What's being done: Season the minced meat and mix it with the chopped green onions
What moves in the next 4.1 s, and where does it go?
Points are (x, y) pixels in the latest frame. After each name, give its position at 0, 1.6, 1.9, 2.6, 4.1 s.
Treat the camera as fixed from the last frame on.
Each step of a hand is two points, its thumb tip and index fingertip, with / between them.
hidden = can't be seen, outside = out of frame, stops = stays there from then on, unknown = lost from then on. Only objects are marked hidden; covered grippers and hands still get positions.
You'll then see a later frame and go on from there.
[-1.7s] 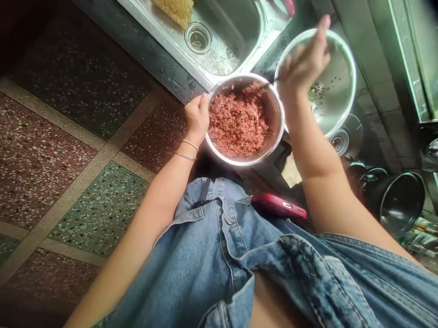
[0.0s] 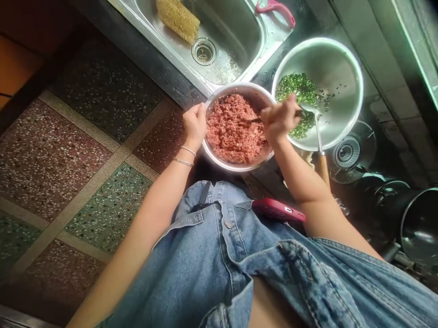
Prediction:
dark chopstick with gold band: (274, 117) (273, 152) (245, 115) (274, 141) (238, 126)
dark chopstick with gold band: (274, 118) (273, 153) (245, 117) (274, 143) (253, 137)
left hand: (206, 101)/(203, 119) (205, 103)/(203, 120) (203, 103)/(199, 122) (203, 103)/(199, 122) (239, 134)/(246, 129)
right hand: (293, 104)/(278, 125) (278, 145)/(274, 156) (257, 99)/(246, 119) (289, 127)/(273, 141) (244, 129)/(248, 114)

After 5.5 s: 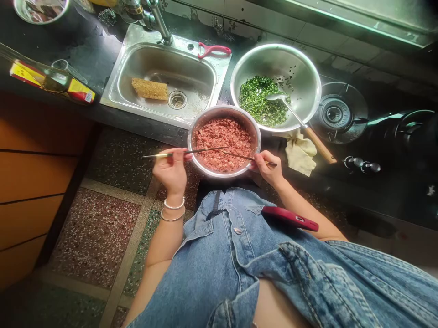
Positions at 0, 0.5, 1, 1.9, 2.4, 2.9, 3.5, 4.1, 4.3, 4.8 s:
small steel meat bowl: (224, 141) (224, 141) (224, 141) (224, 141) (224, 141) (224, 141) (223, 143) (213, 139) (208, 126) (207, 72)
large steel bowl with green onions: (276, 87) (276, 87) (276, 87) (276, 87) (276, 87) (276, 87) (276, 87) (276, 87) (276, 87) (265, 110)
dark chopstick with gold band: (185, 152) (196, 161) (213, 167) (196, 161) (196, 161) (218, 156) (275, 128) (274, 127) (299, 114) (267, 133)
dark chopstick with gold band: (250, 159) (261, 149) (256, 147) (262, 157) (252, 165) (244, 161) (275, 134) (273, 131) (298, 119) (266, 137)
left hand: (183, 149)/(184, 151) (192, 162)/(194, 159) (215, 173)/(216, 169) (197, 157)/(197, 166) (188, 157)/(190, 167) (228, 155)/(225, 156) (199, 156)/(194, 157) (196, 143)/(184, 140) (189, 129)/(177, 123) (189, 61)/(172, 50)
right hand: (254, 156)/(254, 165) (272, 136)/(267, 142) (266, 134)/(262, 140) (275, 158)/(272, 159) (261, 168)/(259, 169) (237, 166)/(234, 150) (274, 128)/(267, 130) (291, 118)/(275, 125) (314, 112)/(295, 117) (274, 126)/(262, 133)

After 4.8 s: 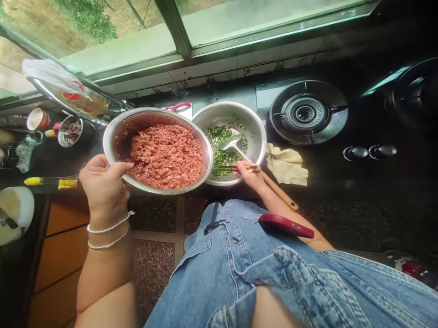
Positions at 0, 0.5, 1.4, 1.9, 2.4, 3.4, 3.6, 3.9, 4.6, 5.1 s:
small steel meat bowl: (158, 151) (172, 147) (184, 130) (176, 125) (167, 128) (147, 134) (152, 138) (164, 146) (160, 155) (160, 136)
large steel bowl with green onions: (229, 143) (221, 154) stops
dark chopstick with gold band: (236, 166) (241, 161) (234, 137) (241, 135) (236, 137) (231, 168) (255, 151) (251, 113) (241, 105) (244, 129)
dark chopstick with gold band: (236, 169) (240, 164) (234, 139) (240, 138) (236, 143) (231, 170) (255, 156) (253, 118) (242, 110) (244, 132)
left hand: (132, 164)/(116, 168) (144, 151)/(139, 152) (160, 145)/(158, 150) (154, 144)/(151, 151) unknown
right hand: (238, 160)/(234, 165) (245, 159)/(238, 159) (237, 139)/(232, 135) (247, 136)/(238, 133) (245, 141)/(236, 138) (235, 171)/(232, 171) (251, 151)/(247, 153) (245, 113)/(245, 108) (244, 104)/(242, 101) (246, 122)/(248, 124)

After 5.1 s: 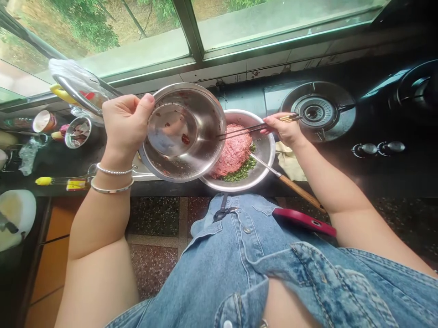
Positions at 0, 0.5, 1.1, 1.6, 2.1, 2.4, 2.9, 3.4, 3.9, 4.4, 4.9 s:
small steel meat bowl: (181, 132) (173, 135) (171, 136) (184, 133) (179, 133) (181, 130) (188, 130) (188, 126) (190, 118) (189, 121) (191, 113)
dark chopstick with gold band: (259, 126) (269, 118) (261, 139) (241, 129) (230, 142) (238, 135) (237, 135) (250, 123) (250, 123) (246, 129) (256, 126)
dark chopstick with gold band: (260, 128) (269, 122) (261, 141) (242, 133) (230, 146) (238, 139) (237, 137) (251, 125) (250, 126) (247, 131) (257, 129)
left hand: (153, 99)/(142, 123) (132, 104)/(123, 124) (121, 105)/(118, 123) (138, 97)/(137, 116) (140, 98)/(129, 122) (142, 97)/(128, 122) (159, 94)/(146, 119) (156, 91)/(142, 117) (151, 82)/(135, 112) (148, 86)/(136, 113) (144, 89)/(138, 116)
right hand: (264, 119)/(263, 122) (279, 106)/(279, 114) (263, 130)/(268, 131) (236, 129)/(236, 131) (227, 140)/(228, 143) (231, 134)/(232, 137) (232, 137)/(235, 139) (246, 124)/(247, 123) (246, 124)/(249, 123) (243, 129)/(245, 126) (255, 124)/(257, 123)

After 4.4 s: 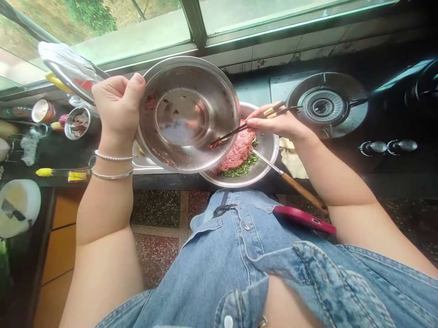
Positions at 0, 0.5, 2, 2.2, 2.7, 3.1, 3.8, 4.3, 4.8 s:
small steel meat bowl: (188, 114) (190, 105) (191, 103) (184, 103) (173, 107) (171, 118) (169, 115) stops
dark chopstick with gold band: (249, 123) (260, 120) (262, 125) (271, 135) (270, 134) (271, 121) stops
dark chopstick with gold band: (250, 126) (260, 124) (263, 128) (271, 138) (270, 136) (272, 124) stops
left hand: (143, 73)/(132, 103) (137, 76)/(133, 106) (143, 83)/(141, 117) (129, 83)/(132, 117) (112, 90)/(116, 123) (114, 95)/(114, 124) (111, 99)/(114, 124) (105, 101)/(111, 123) (102, 101)/(112, 120)
right hand: (245, 123)/(248, 120) (259, 118)/(261, 117) (265, 120)/(268, 121) (274, 129)/(277, 128) (271, 129)/(276, 128) (279, 113)/(281, 117) (272, 115)/(273, 119) (272, 115)/(273, 120) (275, 112)/(277, 114)

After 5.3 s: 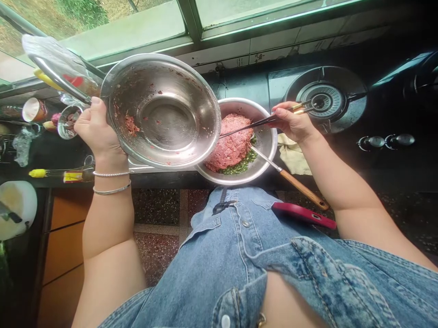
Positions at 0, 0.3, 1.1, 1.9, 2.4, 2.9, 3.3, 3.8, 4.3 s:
small steel meat bowl: (161, 111) (160, 111) (159, 117) (142, 165) (144, 161) (153, 154) (146, 159) (160, 145) (183, 141)
dark chopstick with gold band: (270, 118) (269, 120) (276, 116) (274, 118) (275, 137) (267, 123) (265, 130) stops
dark chopstick with gold band: (270, 120) (269, 122) (277, 120) (275, 122) (276, 141) (267, 126) (265, 133) stops
metal ladle with wooden handle: (279, 169) (279, 169) (279, 169) (279, 169) (279, 169) (279, 169) (280, 171) (303, 162) (244, 149)
left hand: (94, 98)/(105, 118) (95, 99)/(107, 115) (95, 101)/(100, 126) (98, 143)/(98, 146) (94, 145)/(94, 152) (102, 133)/(103, 141) (96, 142)/(96, 148) (112, 120)/(112, 134) (146, 96)/(146, 110)
right hand: (273, 110)/(275, 110) (270, 110)/(274, 108) (272, 115)/(276, 111) (290, 102)/(291, 107) (286, 121)/(289, 126) (265, 116)/(270, 117) (285, 178)/(283, 170) (336, 189)/(324, 174) (277, 162)/(267, 151)

